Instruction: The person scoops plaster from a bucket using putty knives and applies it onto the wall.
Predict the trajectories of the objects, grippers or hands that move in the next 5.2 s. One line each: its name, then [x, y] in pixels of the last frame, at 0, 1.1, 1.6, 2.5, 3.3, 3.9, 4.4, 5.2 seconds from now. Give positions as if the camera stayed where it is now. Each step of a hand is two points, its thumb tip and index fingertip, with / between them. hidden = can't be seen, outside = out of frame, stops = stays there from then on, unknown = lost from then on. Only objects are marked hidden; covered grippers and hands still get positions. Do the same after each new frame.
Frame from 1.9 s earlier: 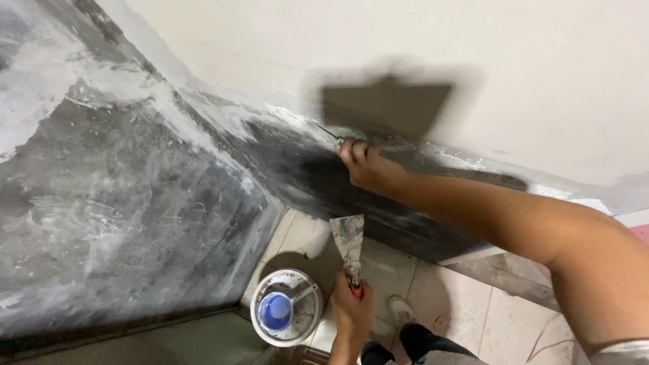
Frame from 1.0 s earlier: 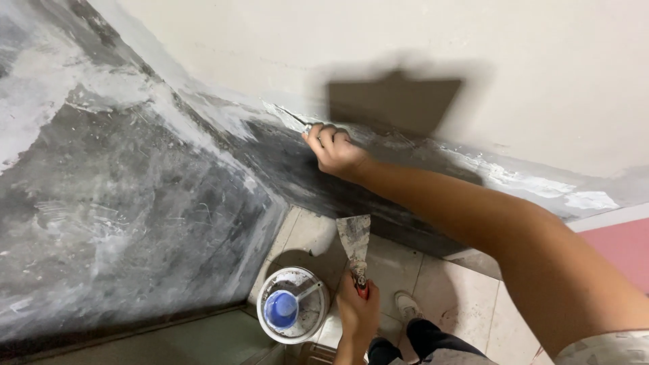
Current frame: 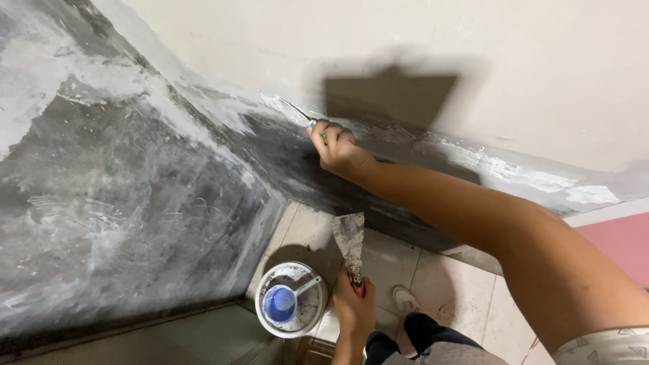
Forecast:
red-handled putty knife: [353, 261] [346, 259] [346, 263] [334, 260] [341, 238] [334, 234] [349, 233] [335, 234]
yellow-handled putty knife: [310, 122] [315, 133] [315, 127] [356, 159] [407, 214] [402, 216] [393, 205] [403, 226]
left hand: [366, 278]/[356, 268] [361, 278]/[355, 283] [360, 281]/[351, 285] [350, 279]/[345, 281] [363, 256]/[358, 256] [357, 252]/[350, 253] [373, 251]/[365, 251] [357, 251]/[349, 247]
right hand: [331, 135]/[312, 122] [334, 143]/[319, 131] [331, 139]/[316, 128] [380, 171]/[355, 158] [429, 239]/[413, 213] [418, 226]/[402, 221] [410, 233]/[398, 206] [425, 241]/[406, 225]

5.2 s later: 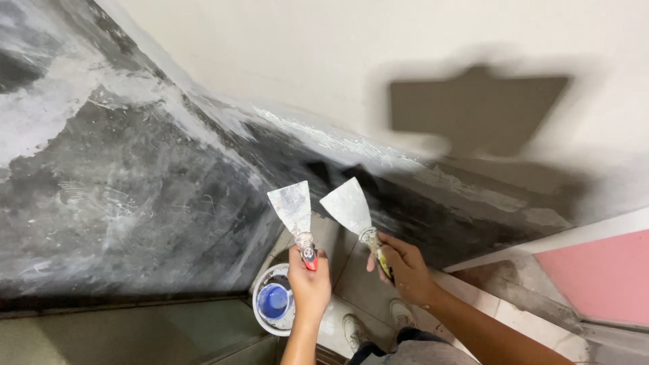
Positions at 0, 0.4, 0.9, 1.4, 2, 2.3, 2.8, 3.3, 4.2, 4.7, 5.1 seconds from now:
red-handled putty knife: [302, 234] [306, 241] [310, 257] [320, 267] [327, 266] [323, 264] [317, 264] [311, 265] [306, 258] [307, 239] [298, 238]
yellow-handled putty knife: [367, 233] [342, 249] [332, 209] [284, 148] [284, 129] [278, 140] [288, 141] [281, 133] [316, 203] [364, 207] [358, 213]
left hand: [320, 251]/[313, 247] [325, 259]/[319, 252] [325, 276]/[319, 269] [332, 284]/[325, 284] [338, 284]/[334, 285] [335, 281]/[330, 271] [329, 282]/[323, 285] [324, 283]/[318, 281] [320, 271]/[318, 273] [322, 251]/[319, 253] [313, 250]/[312, 253]
right hand: [384, 249]/[371, 233] [360, 260]/[347, 259] [348, 219]/[341, 209] [300, 167]/[286, 149] [302, 143]/[294, 134] [293, 155]/[289, 144] [311, 155]/[304, 144] [298, 143]/[300, 137] [335, 224]/[317, 200] [375, 232]/[365, 206] [369, 232]/[363, 211]

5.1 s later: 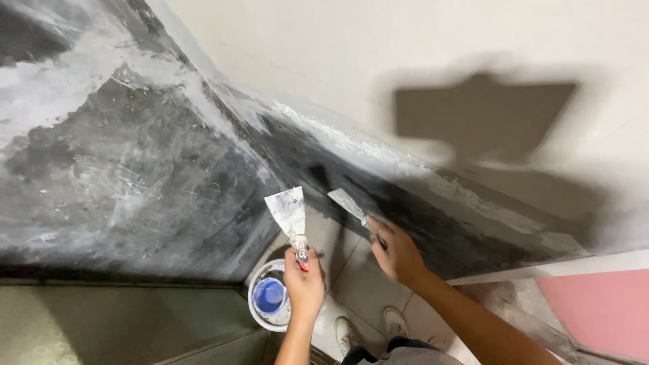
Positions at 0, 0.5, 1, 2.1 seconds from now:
red-handled putty knife: [298, 236] [300, 243] [295, 267] [259, 338]
yellow-handled putty knife: [363, 218] [364, 225] [367, 244] [316, 269]
left hand: [313, 250]/[311, 253] [316, 256]/[314, 258] [313, 279]/[309, 277] [280, 347]/[280, 350]
right hand: [371, 239]/[368, 217] [373, 241]/[366, 226] [376, 261]/[372, 239] [323, 279]/[321, 287]

